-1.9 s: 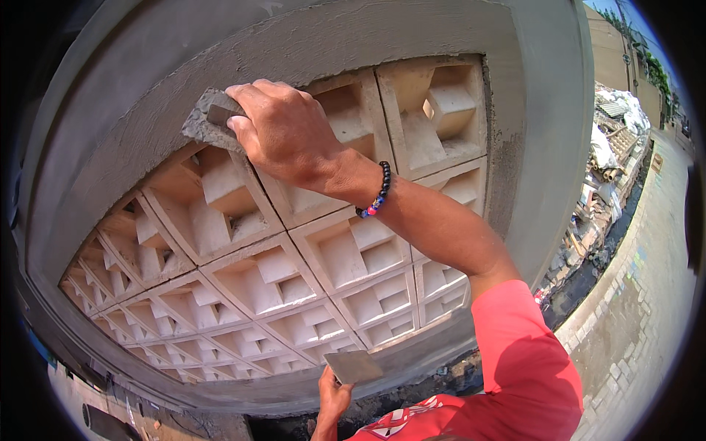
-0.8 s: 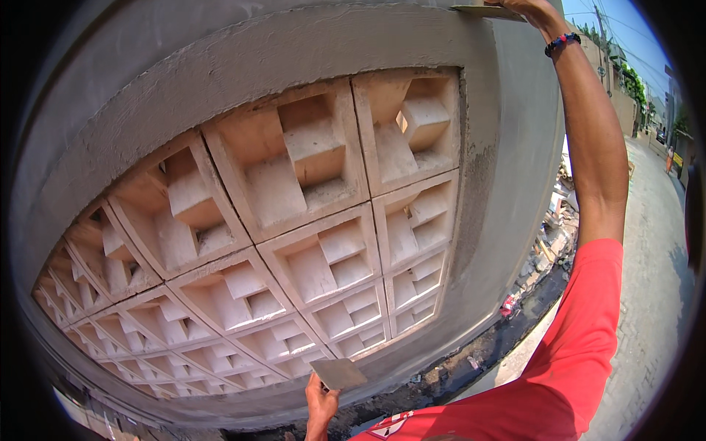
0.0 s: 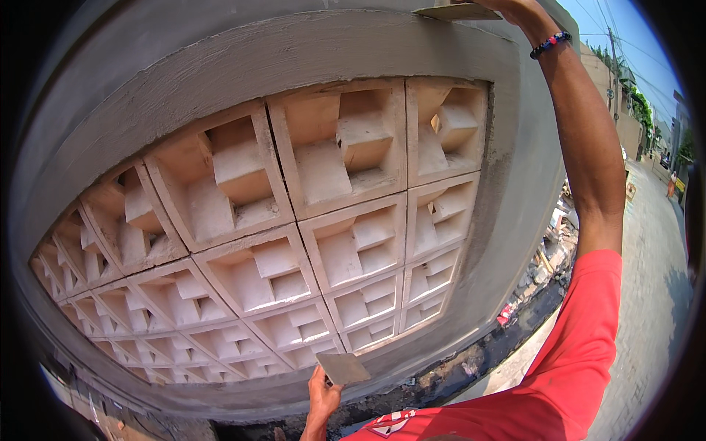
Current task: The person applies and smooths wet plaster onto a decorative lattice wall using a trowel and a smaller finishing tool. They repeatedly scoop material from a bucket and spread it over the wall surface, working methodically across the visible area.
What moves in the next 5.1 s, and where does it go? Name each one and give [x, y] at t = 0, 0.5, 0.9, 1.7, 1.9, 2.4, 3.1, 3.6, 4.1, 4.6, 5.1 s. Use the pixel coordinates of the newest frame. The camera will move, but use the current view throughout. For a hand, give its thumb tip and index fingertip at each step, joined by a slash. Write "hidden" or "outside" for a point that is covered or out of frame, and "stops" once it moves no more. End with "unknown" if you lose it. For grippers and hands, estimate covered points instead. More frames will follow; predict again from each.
small rectangular plastering trowel: [457, 11] [335, 5] [430, 14] [341, 70] [460, 43] [256, 75] [177, 81] [184, 162] [314, 294] [306, 351] [343, 333]
wide flat plastering trowel: [343, 368] [332, 377] [322, 379] [326, 376] [324, 375] [322, 375] [308, 381] [289, 390] [268, 352] [273, 352] [274, 358]
left hand: [344, 378]/[339, 364] [335, 387]/[327, 374] [324, 388]/[317, 376] [326, 388]/[321, 374] [324, 387]/[319, 373] [323, 384]/[317, 371] [312, 389]/[302, 379] [299, 399]/[289, 390] [282, 365]/[267, 355] [294, 366]/[284, 355] [284, 370]/[270, 357]
right hand: outside/[458, 5] outside outside [354, 71]/[367, 44] [456, 36]/[466, 24] [276, 79]/[282, 46] [175, 74]/[194, 44] [197, 153]/[175, 145] [321, 307]/[326, 270] [313, 362]/[313, 337] [347, 321]/[335, 309]

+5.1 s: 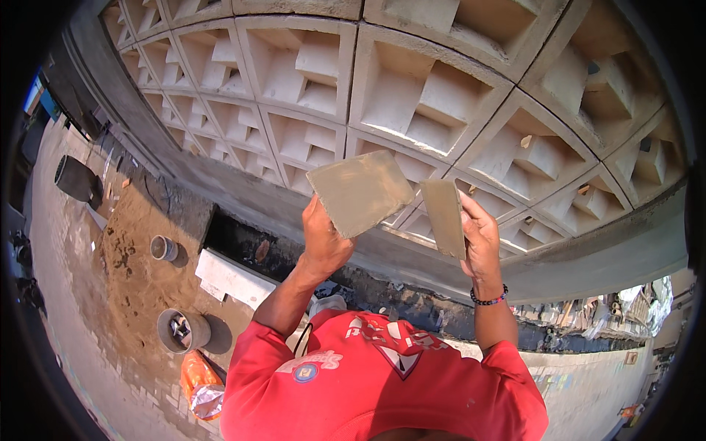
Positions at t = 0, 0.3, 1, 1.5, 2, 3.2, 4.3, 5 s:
small rectangular plastering trowel: [443, 218] [424, 228] [496, 225] [665, 179] [675, 153] [677, 149] [675, 148] [675, 161]
wide flat plastering trowel: [360, 193] [373, 195] [359, 230] [346, 226] [353, 226] [361, 225] stops
left hand: [360, 212]/[357, 189] [373, 218]/[366, 191] [360, 233]/[348, 220] [350, 225]/[338, 213] [354, 227]/[342, 216] [362, 228]/[350, 213] stops
right hand: [461, 212]/[451, 190] [440, 218]/[424, 204] [510, 243]/[500, 217] [663, 193]/[666, 178] [677, 172]/[678, 169] [679, 168]/[679, 163] [674, 161]/[674, 156] [674, 174]/[674, 167]

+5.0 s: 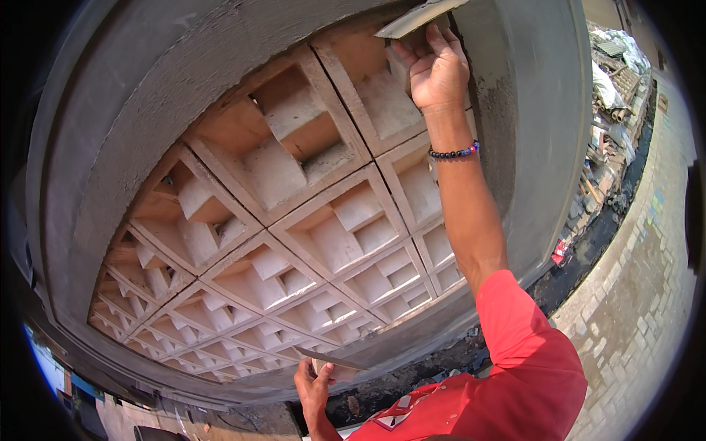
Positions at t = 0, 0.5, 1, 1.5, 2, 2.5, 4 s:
small rectangular plastering trowel: [420, 18] [320, 42] [183, 152] [306, 62] [152, 183] [234, 267] [351, 330]
wide flat plastering trowel: [330, 361] [324, 363] [317, 373] [314, 376] [301, 387] [275, 379] [272, 361]
left hand: [330, 363]/[320, 358] [327, 367]/[319, 364] [317, 376]/[310, 372] [314, 378]/[307, 374] [303, 389]/[297, 386] [282, 384]/[277, 377] [287, 366]/[267, 358]
right hand: [433, 27]/[431, 19] [331, 50]/[344, 46] [186, 157]/[202, 139] [315, 71]/[327, 61] [157, 191]/[173, 172] [249, 263]/[228, 253] [357, 324]/[342, 320]

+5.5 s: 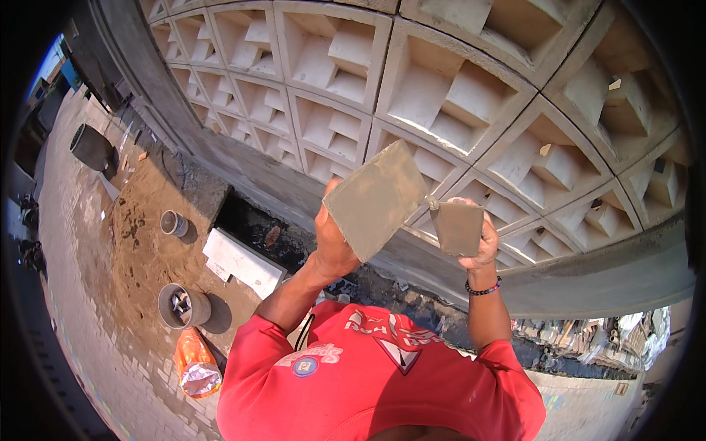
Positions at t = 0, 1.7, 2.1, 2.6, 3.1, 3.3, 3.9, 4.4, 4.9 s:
small rectangular plastering trowel: [458, 228] [555, 224] [658, 228] [656, 169] [649, 85] [651, 70] [655, 97] outside hidden
wide flat plastering trowel: [375, 200] [352, 202] [359, 199] [363, 203] [336, 213] [329, 212] [324, 211] stops
left hand: [384, 222]/[377, 195] [347, 217]/[344, 196] [351, 214]/[347, 200] [357, 219]/[352, 204] [331, 228]/[327, 214] [325, 227]/[321, 213] [320, 225]/[315, 210] [316, 224]/[311, 208] [313, 224]/[311, 205]
right hand: [472, 222]/[454, 200] [557, 244]/[557, 220] [650, 248]/[659, 234] [653, 192]/[659, 168] [651, 103]/[648, 92] [649, 77]/[648, 80] [652, 106]/[651, 103] outside [666, 110]/[665, 106]

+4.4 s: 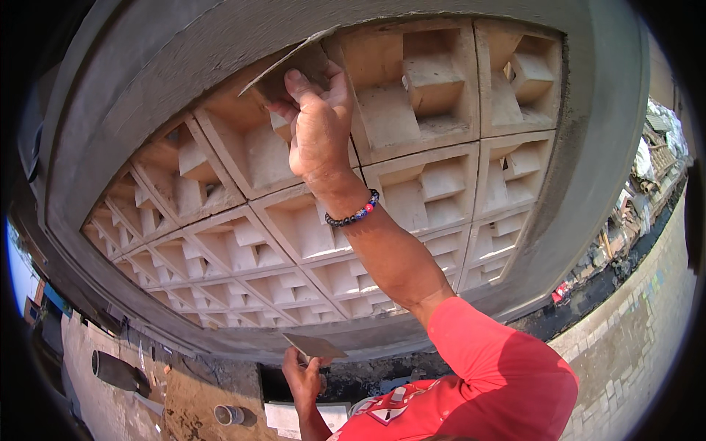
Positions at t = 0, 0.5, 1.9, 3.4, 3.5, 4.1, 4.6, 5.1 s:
small rectangular plastering trowel: [289, 64] [440, 27] [461, 10] [193, 55] [149, 101] [179, 56] [154, 131] [135, 111]
wide flat plastering trowel: [314, 346] [314, 347] [306, 339] [283, 365] [283, 373] [280, 379] [283, 371] [280, 378]
left hand: [317, 359]/[307, 350] [314, 361]/[304, 349] [311, 352]/[301, 343] [297, 371]/[283, 364] [296, 376]/[282, 370] [290, 386]/[278, 380] [294, 378]/[282, 373] [291, 384]/[278, 379]
right hand: [300, 71]/[312, 60] [445, 38]/[448, 33] [459, 10]/outside [191, 56]/[204, 29] [153, 100]/[158, 73] [171, 55]/[176, 38] [158, 129]/[152, 106] [132, 115]/[135, 90]

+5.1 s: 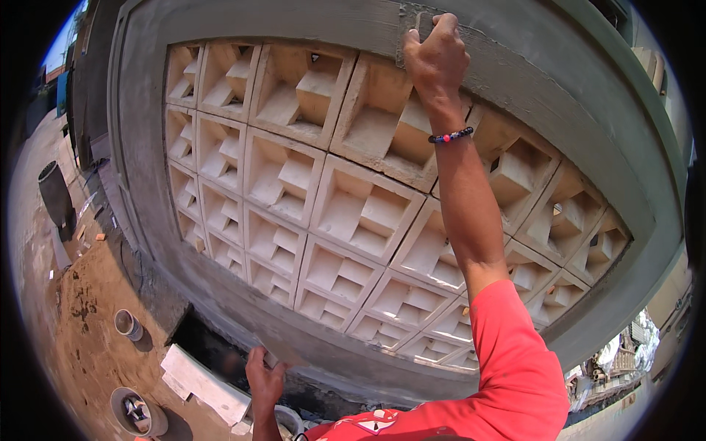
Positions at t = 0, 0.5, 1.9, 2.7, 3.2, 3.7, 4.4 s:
small rectangular plastering trowel: [415, 33] [473, 9] [547, 65] [635, 173] [653, 211] [661, 233] [651, 233]
wide flat plastering trowel: [275, 353] [267, 361] [304, 345] [359, 346] [397, 351] [398, 356] [403, 352]
left hand: [283, 365]/[271, 352] [276, 372]/[263, 360] [309, 359]/[298, 345] [357, 359]/[349, 343] [398, 362]/[383, 341] [399, 367]/[385, 347] [403, 365]/[390, 342]
right hand: [411, 33]/[434, 24] outside [556, 58]/[543, 47] [640, 172]/[636, 158] [656, 209]/[655, 196] [664, 230]/[663, 219] [656, 238]/[655, 229]

